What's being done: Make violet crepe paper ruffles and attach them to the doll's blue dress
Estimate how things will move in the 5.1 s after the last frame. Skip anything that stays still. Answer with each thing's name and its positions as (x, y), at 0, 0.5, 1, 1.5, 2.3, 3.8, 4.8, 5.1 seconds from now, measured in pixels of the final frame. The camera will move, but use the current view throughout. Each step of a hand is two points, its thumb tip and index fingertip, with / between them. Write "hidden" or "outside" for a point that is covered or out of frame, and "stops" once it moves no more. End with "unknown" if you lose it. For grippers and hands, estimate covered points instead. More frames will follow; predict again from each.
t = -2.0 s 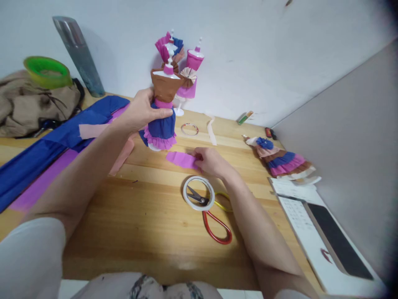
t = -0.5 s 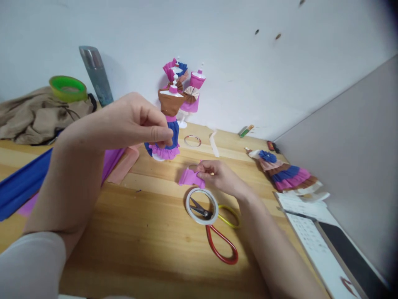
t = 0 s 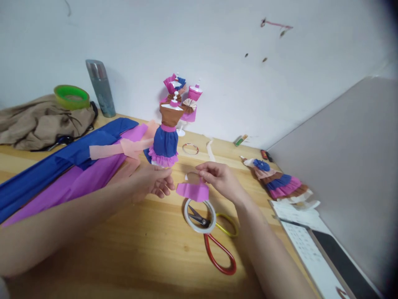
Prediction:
doll mannequin in blue dress with brown top and violet ruffle: (167, 135) (165, 137) (182, 146) (186, 172) (176, 176) (174, 182) (174, 186) (173, 186)
small violet crepe paper strip: (193, 191) (201, 190) stops
left hand: (175, 168)/(172, 181) (164, 173)/(159, 171) (154, 167)/(163, 176) (151, 173)/(158, 175) (166, 182)/(163, 176) (171, 198)/(167, 191) (164, 201)/(165, 195) (164, 201)/(165, 194)
right hand: (198, 173)/(195, 173) (165, 133)/(166, 116) (175, 132)/(184, 122) (192, 153)/(193, 159) (191, 181)/(191, 177) (174, 199)/(169, 200) (172, 209)/(172, 212) (169, 210)/(169, 217)

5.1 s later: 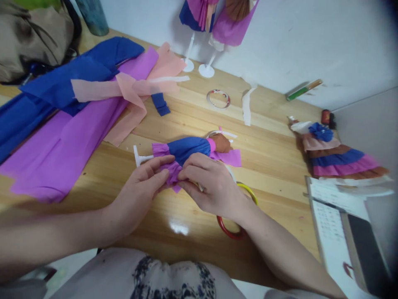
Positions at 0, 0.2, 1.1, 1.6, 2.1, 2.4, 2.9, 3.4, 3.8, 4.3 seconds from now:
left hand: (174, 167)/(176, 158) (183, 176)/(179, 159) (181, 171)/(179, 159) (178, 169)/(178, 160) (183, 177)/(182, 162) (180, 173)/(181, 162) (185, 172)/(182, 163) (186, 171)/(182, 162) (184, 168)/(179, 158) (182, 166)/(179, 158)
right hand: (180, 178)/(179, 186) (182, 176)/(181, 186) (180, 186)/(183, 186) (197, 177)/(198, 185) (188, 173)/(183, 184) (192, 176)/(188, 187) (190, 177)/(189, 186) (188, 175)/(186, 182) (190, 177)/(189, 188) (190, 181)/(190, 190)

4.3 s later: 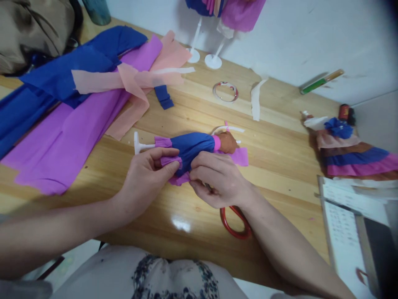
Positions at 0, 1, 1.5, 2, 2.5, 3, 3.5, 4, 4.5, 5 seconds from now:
left hand: (185, 161)/(181, 153) (170, 150)/(175, 144) (171, 152)/(177, 142) (170, 156)/(181, 143) (176, 169)/(182, 146) (189, 177)/(183, 148) (190, 176)/(180, 144) (182, 178)/(185, 144) (182, 175)/(186, 145) (180, 174)/(188, 146)
right hand: (193, 177)/(193, 186) (190, 167)/(185, 174) (185, 172)/(184, 178) (186, 170)/(186, 177) (191, 168)/(187, 173) (190, 167)/(185, 171) (193, 167)/(187, 174) (193, 170)/(189, 179) (193, 172)/(189, 181) (197, 170)/(192, 177)

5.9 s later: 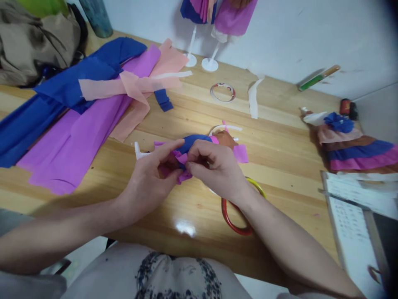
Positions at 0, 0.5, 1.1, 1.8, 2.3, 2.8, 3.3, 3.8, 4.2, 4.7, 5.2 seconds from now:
doll mannequin in blue dress with brown top and violet ruffle: (190, 147) (190, 148) (189, 149) (188, 149) (187, 153) (187, 153) (187, 154) (187, 156) (188, 158) (188, 159) (186, 155)
left hand: (184, 171)/(187, 143) (186, 171)/(190, 145) (186, 171)/(188, 144) (181, 162)/(175, 132) (179, 164)/(175, 135) (179, 165)/(175, 136) (180, 168)/(175, 134) (180, 171)/(181, 150) (181, 172)/(182, 162) (183, 174)/(183, 164) (181, 161)/(177, 142)
right hand: (190, 164)/(194, 170) (191, 161)/(194, 168) (193, 156)/(193, 161) (191, 157)/(193, 164) (191, 154)/(192, 160) (191, 151)/(192, 158) (192, 149)/(192, 156) (193, 145)/(193, 154) (193, 143)/(195, 151) (195, 142)/(197, 149) (192, 149)/(193, 154)

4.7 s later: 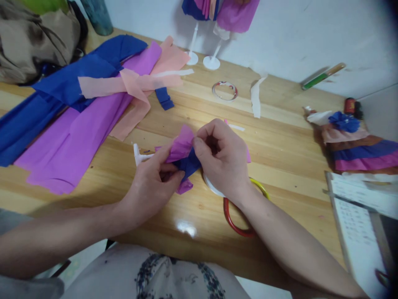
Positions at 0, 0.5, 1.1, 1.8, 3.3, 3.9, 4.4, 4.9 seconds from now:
doll mannequin in blue dress with brown top and violet ruffle: (189, 159) (188, 154) (187, 149) (185, 152) (185, 158) stops
left hand: (184, 173)/(184, 163) (182, 160)/(178, 141) (177, 155)/(174, 139) (179, 156)/(172, 137) (181, 164)/(180, 152) (180, 157)/(172, 142) (178, 161)/(174, 152) unknown
right hand: (197, 140)/(199, 148) (194, 148)/(195, 153) (191, 162)/(185, 168) (192, 150)/(189, 159) (183, 129)/(190, 129) (178, 129)/(186, 130) (179, 121)/(186, 122) (178, 117)/(186, 119)

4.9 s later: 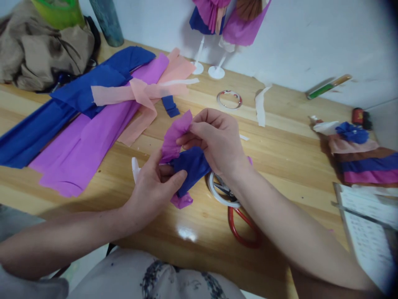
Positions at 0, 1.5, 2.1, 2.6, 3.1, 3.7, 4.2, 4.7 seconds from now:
doll mannequin in blue dress with brown top and violet ruffle: (192, 165) (186, 157) (186, 163) (187, 166) (188, 166) (183, 165) (178, 166) (175, 167)
right hand: (185, 127)/(193, 128) (185, 174)/(184, 184) (204, 153)/(208, 159) (193, 125)/(190, 122) (205, 108)/(198, 119) (199, 153)/(204, 145) (187, 151)/(190, 146) (179, 156)/(183, 148)

